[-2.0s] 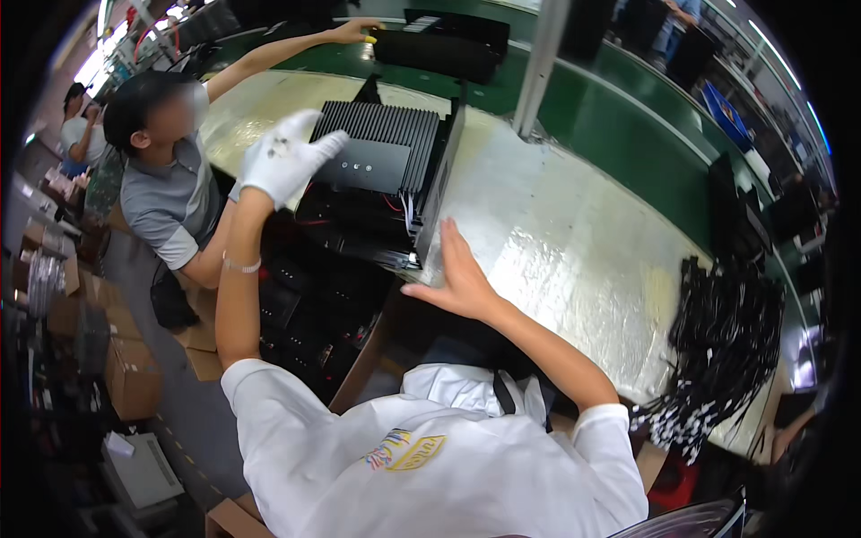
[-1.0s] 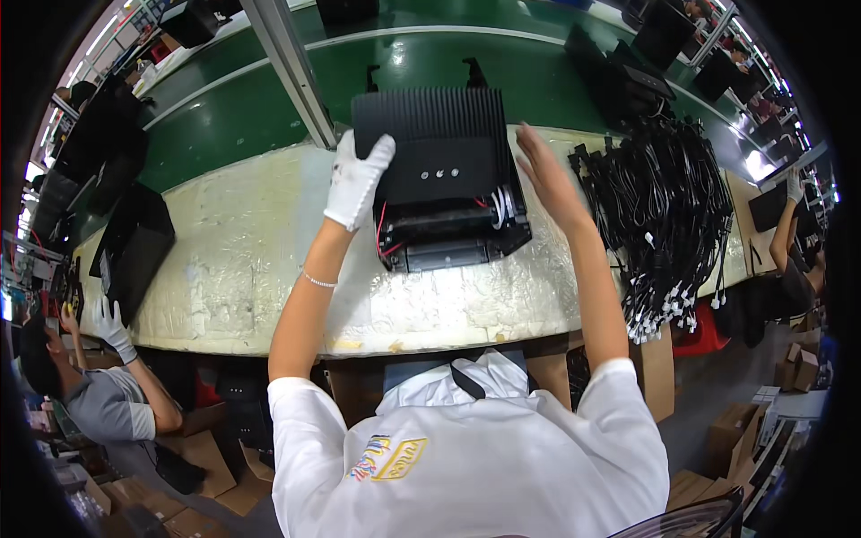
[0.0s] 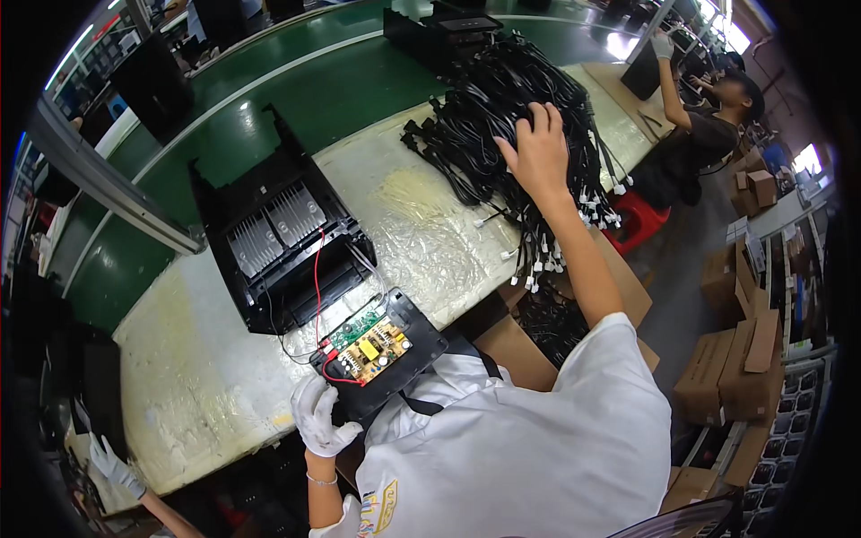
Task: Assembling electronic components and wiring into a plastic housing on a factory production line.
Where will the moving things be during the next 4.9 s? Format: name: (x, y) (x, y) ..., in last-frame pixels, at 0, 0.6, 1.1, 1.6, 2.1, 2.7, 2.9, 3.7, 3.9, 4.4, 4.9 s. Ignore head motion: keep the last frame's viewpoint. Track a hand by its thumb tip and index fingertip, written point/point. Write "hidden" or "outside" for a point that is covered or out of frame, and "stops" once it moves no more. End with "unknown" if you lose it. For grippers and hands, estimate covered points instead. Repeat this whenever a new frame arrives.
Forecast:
bundled black power cord: hidden (527, 62) (415, 123) (290, 198) (308, 220) (275, 216) (281, 212) (276, 218) stops
thin white cable tie: hidden hidden hidden hidden hidden hidden hidden (382, 274) (381, 278) (363, 295) (379, 274)
left hand: (369, 424)/(334, 388) (355, 400)/(341, 363) (417, 180)/(421, 173) (232, 143)/(255, 147) (257, 161)/(276, 173) (273, 221)/(299, 211) (270, 180)/(235, 190) (372, 287)/(372, 282) (372, 295)/(365, 291) (353, 306)/(352, 302) (372, 289)/(373, 278)
right hand: (503, 135)/(522, 125) (545, 72)/(550, 76) (452, 130)/(452, 137) (405, 268)/(383, 278) (384, 303)/(383, 297) (390, 320)/(390, 317) (413, 269)/(415, 260) (389, 256)/(388, 256) (385, 269)/(384, 270) (390, 296)/(381, 294) (394, 282)/(388, 274)

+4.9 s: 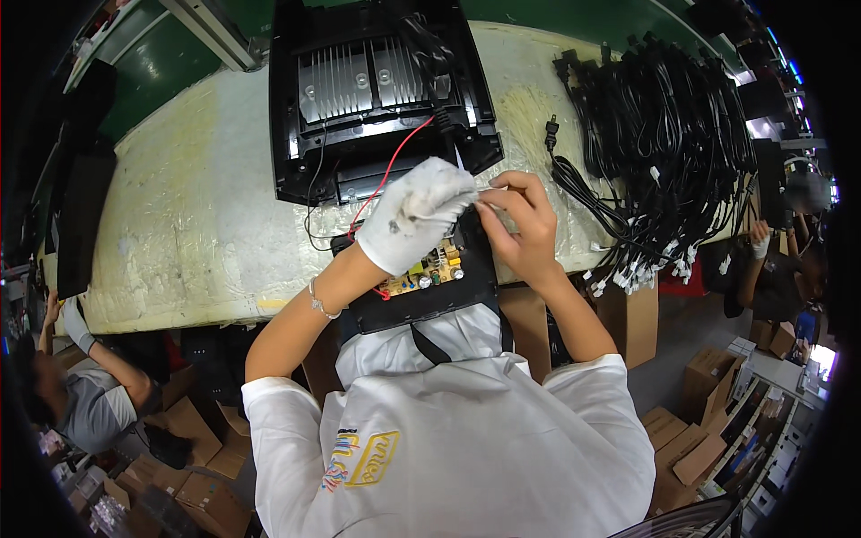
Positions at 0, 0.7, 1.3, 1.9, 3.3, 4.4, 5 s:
black ribbed cover with circuit board: (422, 273) (422, 273) (422, 273) (422, 273) (422, 273) (454, 259) (455, 261)
left hand: (460, 203)/(467, 192) (446, 224)/(467, 201) (442, 223)/(467, 200) (445, 214)/(482, 197) (426, 349)/(423, 329) (406, 260)/(384, 236) (408, 241)/(391, 223)
right hand: (484, 206)/(484, 196) (487, 201)/(484, 191) (486, 200)/(483, 192) (484, 202)/(485, 193) (512, 207)/(521, 181) (419, 208)/(388, 191) (457, 220)/(427, 212)

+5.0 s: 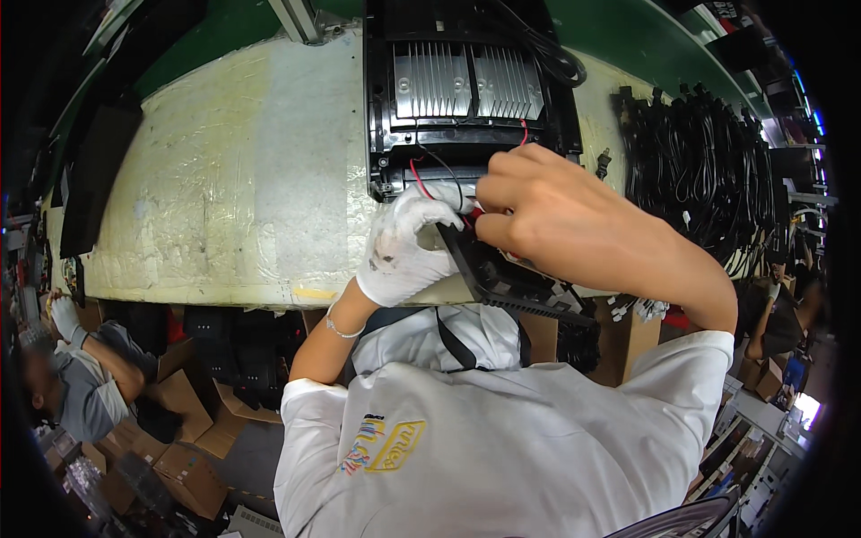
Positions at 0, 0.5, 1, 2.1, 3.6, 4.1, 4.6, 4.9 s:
black plastic housing with heat sinks: (471, 94) (471, 94) (471, 94) (482, 131) outside stops
black ribbed cover with circuit board: (511, 276) (505, 274) (509, 271) (503, 134) hidden hidden hidden hidden
left hand: (466, 250)/(456, 230) (463, 255)/(446, 229) (460, 256)/(457, 221) (378, 48)/(328, 29) (483, 69)/(471, 30) (471, 120)/(466, 86) (468, 121)/(462, 89) unknown
right hand: (523, 239)/(497, 227) (509, 238)/(492, 227) (499, 223)/(492, 213) (570, 36)/(576, 32) (537, 63)/(561, 28) (447, 195)/(454, 158) (443, 198)/(451, 161) (444, 200)/(450, 164)

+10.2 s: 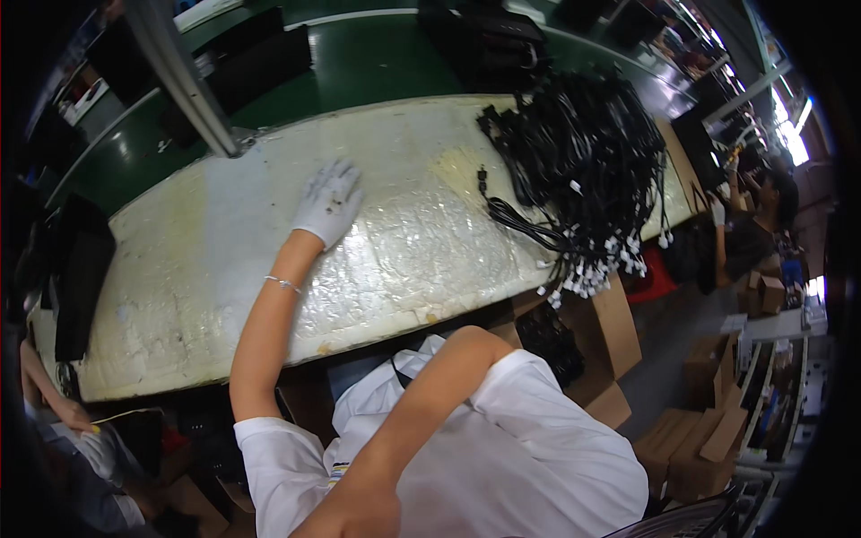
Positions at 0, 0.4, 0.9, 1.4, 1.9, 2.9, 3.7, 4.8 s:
black plastic housing with heat sinks: (249, 70) (249, 70) (249, 70) (249, 70) (249, 70) (249, 70) (249, 70) (313, 14)
left hand: (357, 192)/(354, 170) (368, 193)/(363, 171) (365, 192)/(360, 170) (365, 188)/(359, 164) (369, 190)/(362, 168) (371, 192)/(367, 170) (370, 192)/(365, 169) (341, 54)/(339, 41)
right hand: outside outside outside outside (354, 527)/outside (270, 518)/outside (718, 380)/(758, 372) (285, 283)/(277, 243)

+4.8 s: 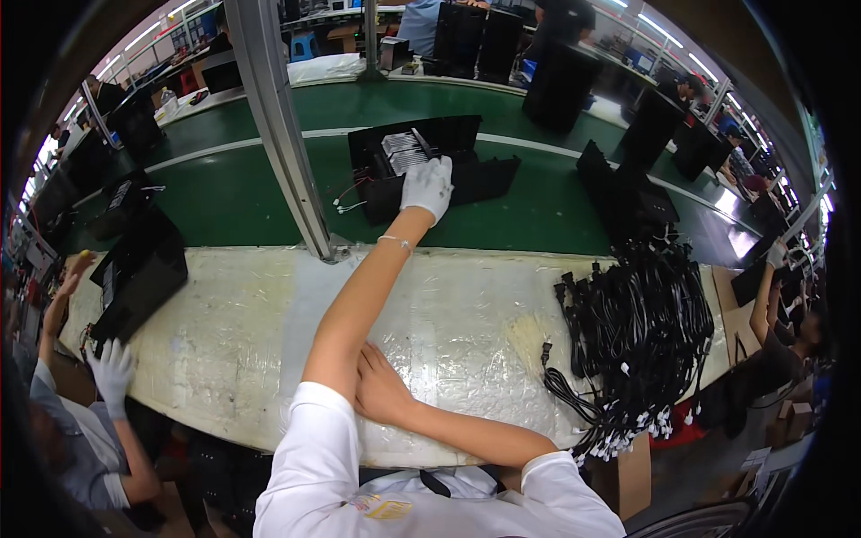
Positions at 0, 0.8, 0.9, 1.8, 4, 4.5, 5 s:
black plastic housing with heat sinks: (430, 164) (319, 157) (334, 157) (343, 152) (101, 289) stops
left hand: (441, 183)/(441, 169) (342, 150)/(337, 147) (386, 156)/(381, 155) (314, 173)/(311, 172) (172, 316)/(199, 261) (427, 332)/(457, 213) (398, 257)/(433, 191)
right hand: (344, 390)/(346, 354) (345, 393)/(342, 361) (351, 387)/(350, 356) (350, 390)/(347, 359) (352, 384)/(344, 348) (411, 411)/(440, 368) (416, 394)/(441, 368)

